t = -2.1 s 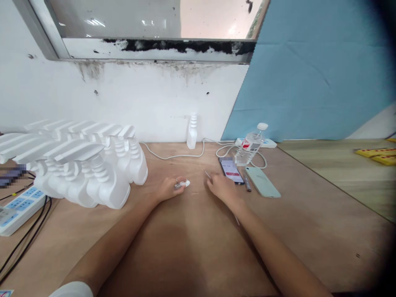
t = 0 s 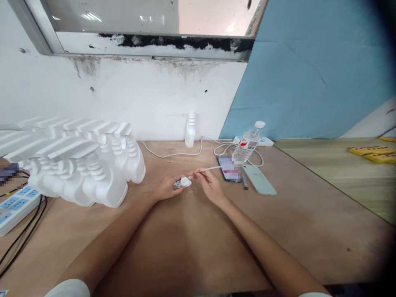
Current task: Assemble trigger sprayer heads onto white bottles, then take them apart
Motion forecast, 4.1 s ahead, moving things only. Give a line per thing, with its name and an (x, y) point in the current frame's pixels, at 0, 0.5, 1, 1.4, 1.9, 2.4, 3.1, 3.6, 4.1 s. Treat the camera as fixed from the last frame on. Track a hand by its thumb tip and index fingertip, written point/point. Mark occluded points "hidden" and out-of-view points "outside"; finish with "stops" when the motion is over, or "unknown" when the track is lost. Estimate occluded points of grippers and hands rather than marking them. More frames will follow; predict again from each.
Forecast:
white plastic bottle: (190, 131) (190, 131) (190, 131) (190, 131) (190, 131) (190, 131) (189, 128) (181, 158) (177, 163)
white trigger sprayer head: (184, 182) (187, 186) (185, 188) (186, 188) (186, 182) (187, 180) (186, 178) (210, 161) (370, 90)
thin plastic dip tube: (209, 169) (201, 163) (193, 171) (187, 168) (203, 161) (203, 155) (198, 152) (209, 143) (257, 139)
left hand: (183, 187)/(187, 181) (187, 191)/(191, 183) (189, 192)/(191, 188) (189, 192)/(190, 189) (188, 179)/(182, 178) (178, 150)/(183, 158) (192, 142)/(189, 141) (178, 169)/(174, 159) (170, 174)/(169, 167)
right hand: (198, 174)/(194, 174) (191, 178)/(190, 180) (190, 180)/(191, 187) (190, 181)/(193, 188) (199, 174)/(200, 169) (193, 185)/(186, 175) (193, 181)/(185, 173) (209, 166)/(214, 156) (371, 106)/(322, 112)

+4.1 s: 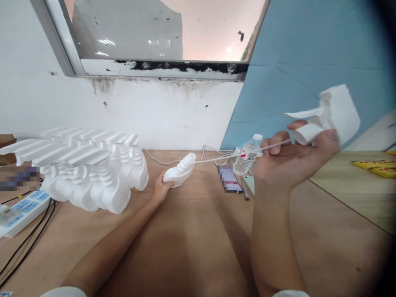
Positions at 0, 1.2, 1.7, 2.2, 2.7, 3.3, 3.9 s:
white plastic bottle: (179, 172) (186, 180) (183, 182) (181, 181) stops
white trigger sprayer head: (331, 117) (207, 139) (186, 149) (186, 148) (185, 148) stops
thin plastic dip tube: (247, 153) (201, 158) hidden hidden hidden hidden hidden
left hand: (171, 183)/(171, 176) (176, 190)/(179, 180) (176, 189)/(180, 176) (185, 145)/(184, 141) (184, 146)/(182, 145) stops
right hand: (333, 130)/(300, 132) (208, 147)/(210, 137) (186, 158)/(190, 150) (187, 157)/(188, 148) (186, 161)/(183, 153) (181, 160)/(183, 156) (181, 161)/(182, 157)

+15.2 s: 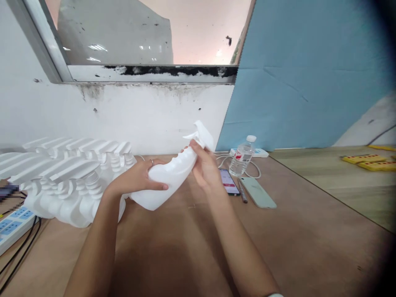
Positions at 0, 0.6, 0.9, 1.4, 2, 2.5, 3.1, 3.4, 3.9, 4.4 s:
white plastic bottle: (164, 180) (150, 192) (169, 166) (188, 147) (198, 144) (195, 146) stops
white trigger sprayer head: (202, 136) (237, 124) (392, 132) (204, 179) (207, 177) (186, 194) (173, 187) (169, 187) (174, 190) (175, 191)
thin plastic dip tube: hidden (203, 144) (288, 171) (222, 232) (228, 224) (246, 228) (225, 210) stops
pointed metal tool: (242, 193) (242, 193) (242, 193) (242, 193) (242, 193) (242, 193) (243, 186) (237, 179) (198, 196) (198, 196)
left hand: (168, 186)/(170, 166) (151, 179)/(159, 169) (167, 161)/(167, 155) (192, 152)/(186, 147) (201, 150)/(194, 147) (190, 192)/(187, 186) (173, 177)/(175, 182) (171, 177)/(171, 184) (177, 181)/(175, 186) (180, 183)/(176, 188)
right hand: (193, 141)/(193, 142) (230, 135)/(226, 128) (355, 143)/(337, 128) (205, 186)/(198, 184) (207, 182)/(200, 183) (190, 200)/(188, 191) (243, 191)/(247, 194) (229, 177)/(232, 176) (198, 197)/(198, 198) (197, 192)/(199, 196)

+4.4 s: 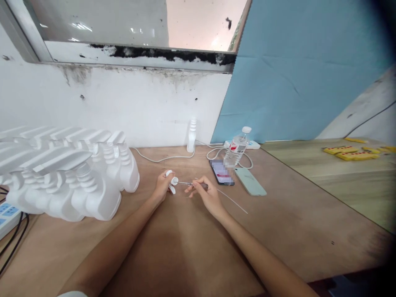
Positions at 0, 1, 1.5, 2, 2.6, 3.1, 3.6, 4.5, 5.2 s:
white trigger sprayer head: (172, 181) (182, 175) (187, 184) stops
pointed metal tool: (195, 185) (205, 179) (199, 179) (205, 178) (186, 171) (217, 150) (197, 141) (245, 164) (221, 173)
white plastic bottle: hidden hidden (101, 197) (111, 197) (153, 205) (183, 166) (166, 201) (177, 145) (187, 137)
white trigger sprayer head: hidden hidden (69, 163) (122, 162) (176, 162) (210, 133) (252, 167) (227, 158) (209, 170)
left hand: (176, 173)/(172, 178) (183, 178)/(176, 169) (183, 170)/(184, 164) (132, 141)/(128, 131) (164, 160)/(173, 157) (193, 183)/(178, 154) (205, 187)/(207, 204) (178, 143)/(173, 140) (184, 138)/(181, 137)
right hand: (195, 182)/(196, 186) (205, 181)/(205, 178) (200, 183)/(194, 177) (198, 182)/(201, 173) (171, 178)/(177, 165) (202, 144)/(203, 139) (234, 174)/(201, 154) (233, 160)/(233, 160) (213, 173)/(211, 170)

